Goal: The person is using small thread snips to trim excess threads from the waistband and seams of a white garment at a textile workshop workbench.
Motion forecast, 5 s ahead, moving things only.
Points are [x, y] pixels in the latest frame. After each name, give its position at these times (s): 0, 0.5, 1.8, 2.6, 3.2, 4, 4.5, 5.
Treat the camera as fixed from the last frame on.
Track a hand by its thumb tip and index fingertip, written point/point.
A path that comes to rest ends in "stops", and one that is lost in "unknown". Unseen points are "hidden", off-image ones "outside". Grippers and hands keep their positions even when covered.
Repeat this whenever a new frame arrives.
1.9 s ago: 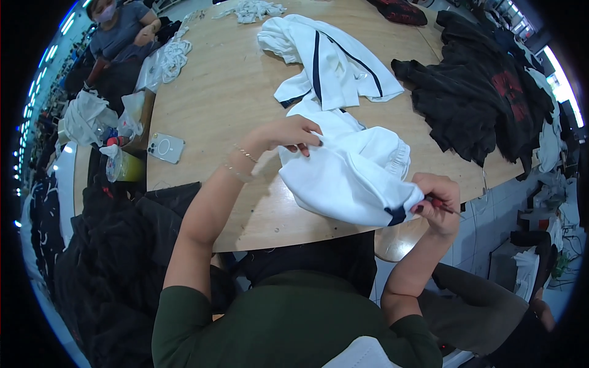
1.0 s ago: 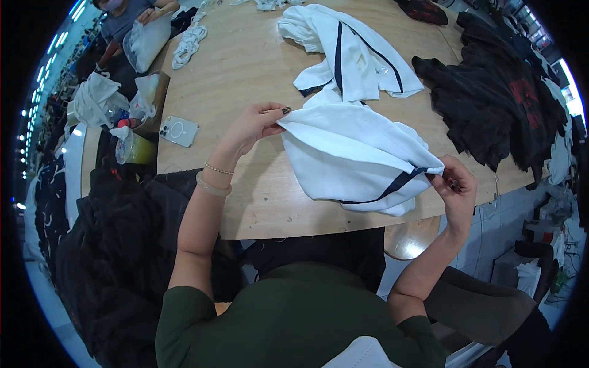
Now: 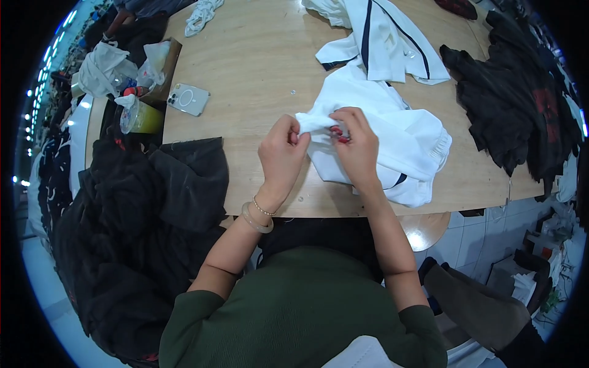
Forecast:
red-handled thread snips: [341, 134] [370, 165] [400, 169] [384, 162] [412, 147] [457, 141] [395, 154] [397, 153]
left hand: [304, 133]/[296, 133] [296, 127]/[313, 127] [327, 128]/[336, 122] unknown
right hand: [335, 136]/[334, 118] [359, 157]/[358, 141] [385, 162]/[403, 160] [370, 165]/[391, 159] [394, 152]/[414, 139] [448, 138]/[449, 140] [382, 157]/[400, 157] [378, 148]/[390, 137]

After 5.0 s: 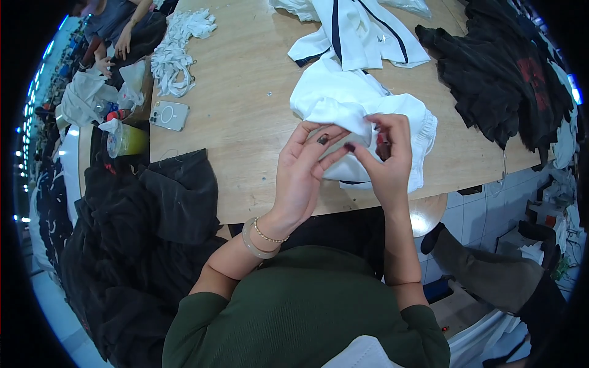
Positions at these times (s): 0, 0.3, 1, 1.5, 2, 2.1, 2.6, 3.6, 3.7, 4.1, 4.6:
red-handled thread snips: [382, 142] [386, 115] [374, 137] [399, 124] [398, 126] [392, 126] [384, 128] [384, 126] [381, 125] [379, 128] [371, 133]
left hand: [327, 138]/[331, 120] [319, 117]/[316, 98] [326, 113]/[344, 122] [328, 111]/[345, 129] [331, 114]/[346, 127] [332, 114]/[347, 127] [334, 117]/[349, 130] [327, 107]/[347, 116] [329, 109]/[348, 119] [331, 110]/[350, 121] [331, 112]/[341, 121]
right hand: [362, 138]/[373, 126] [375, 125]/[373, 117] [360, 132]/[353, 117] [368, 126]/[368, 118] [390, 136]/[400, 120] [383, 137]/[394, 119] [375, 136]/[387, 121] [374, 136]/[388, 120] [373, 134]/[385, 120] [370, 136]/[384, 121] [363, 134]/[362, 114]

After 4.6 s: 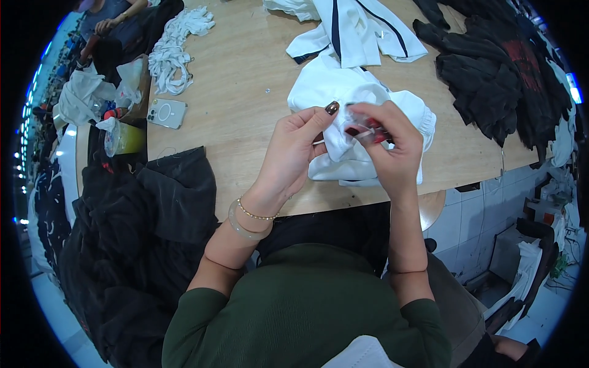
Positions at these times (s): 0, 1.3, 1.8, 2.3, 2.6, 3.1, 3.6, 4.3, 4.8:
white shorts with navy stripes: [350, 106] [354, 110] [362, 120] [343, 124] [349, 126] [409, 137] [358, 67] [349, 105] [339, 102]
red-handled thread snips: [370, 131] [384, 126] [420, 124] [425, 160] [425, 169] [517, 182] [556, 89] [440, 128] [421, 144]
left hand: [329, 110]/[340, 118] [333, 113]/[345, 122] [335, 114]/[342, 118] [217, 119]/[214, 113] [293, 163]/[295, 151] [318, 151]/[316, 135] outside [306, 207]/[301, 212] [242, 153]/[243, 143]
right hand: [361, 131]/[360, 111] [373, 130]/[387, 121] [413, 118]/[420, 114] [417, 154]/[420, 160] [415, 173]/[416, 174] [496, 187]/[510, 149] [546, 73]/[541, 63] [427, 130]/[423, 128] [410, 144]/[417, 156]

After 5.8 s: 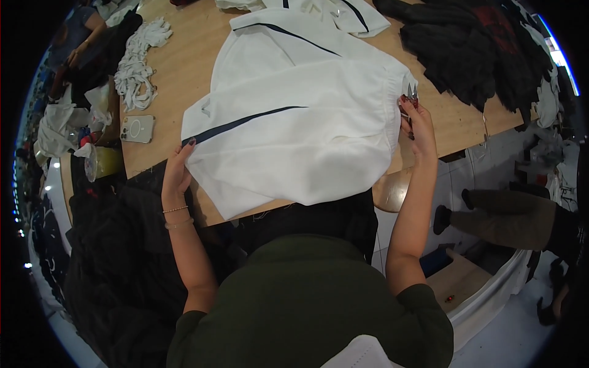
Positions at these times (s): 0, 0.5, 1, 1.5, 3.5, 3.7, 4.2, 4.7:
white shorts with navy stripes: [299, 110] [306, 111] [309, 99] [311, 108] [299, 110] [295, 107] [284, 106] [312, 96]
red-handled thread snips: [411, 98] [415, 120] [406, 120] [404, 132] [375, 129] [376, 128] [390, 114] [371, 91]
left hand: [190, 142]/[198, 138] [175, 145]/[168, 139] [353, 135]/[368, 115] [363, 132]/[364, 133] [305, 145]/[309, 140] [196, 133]/[207, 133] [198, 148]/[194, 143] [286, 137]/[293, 129]
right hand: [403, 100]/[397, 106] [399, 130]/[397, 126] [385, 134]/[390, 122] [404, 138]/[404, 136] [379, 124]/[374, 123] [382, 125]/[377, 124] [384, 123]/[374, 111] [354, 91]/[360, 82]

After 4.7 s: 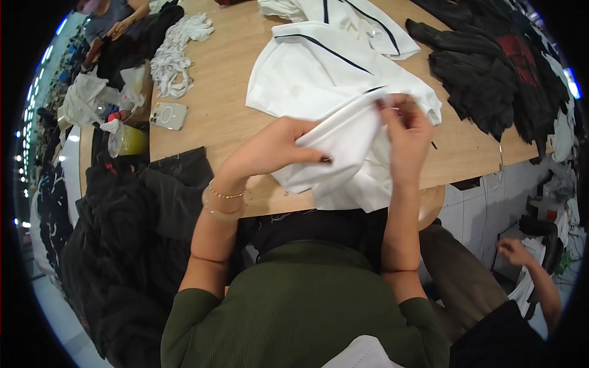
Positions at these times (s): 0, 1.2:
red-handled thread snips: [401, 111] [333, 148]
left hand: [321, 142]/[326, 137] [292, 140]/[304, 135]
right hand: [386, 109]/[392, 101] [330, 149]/[332, 139]

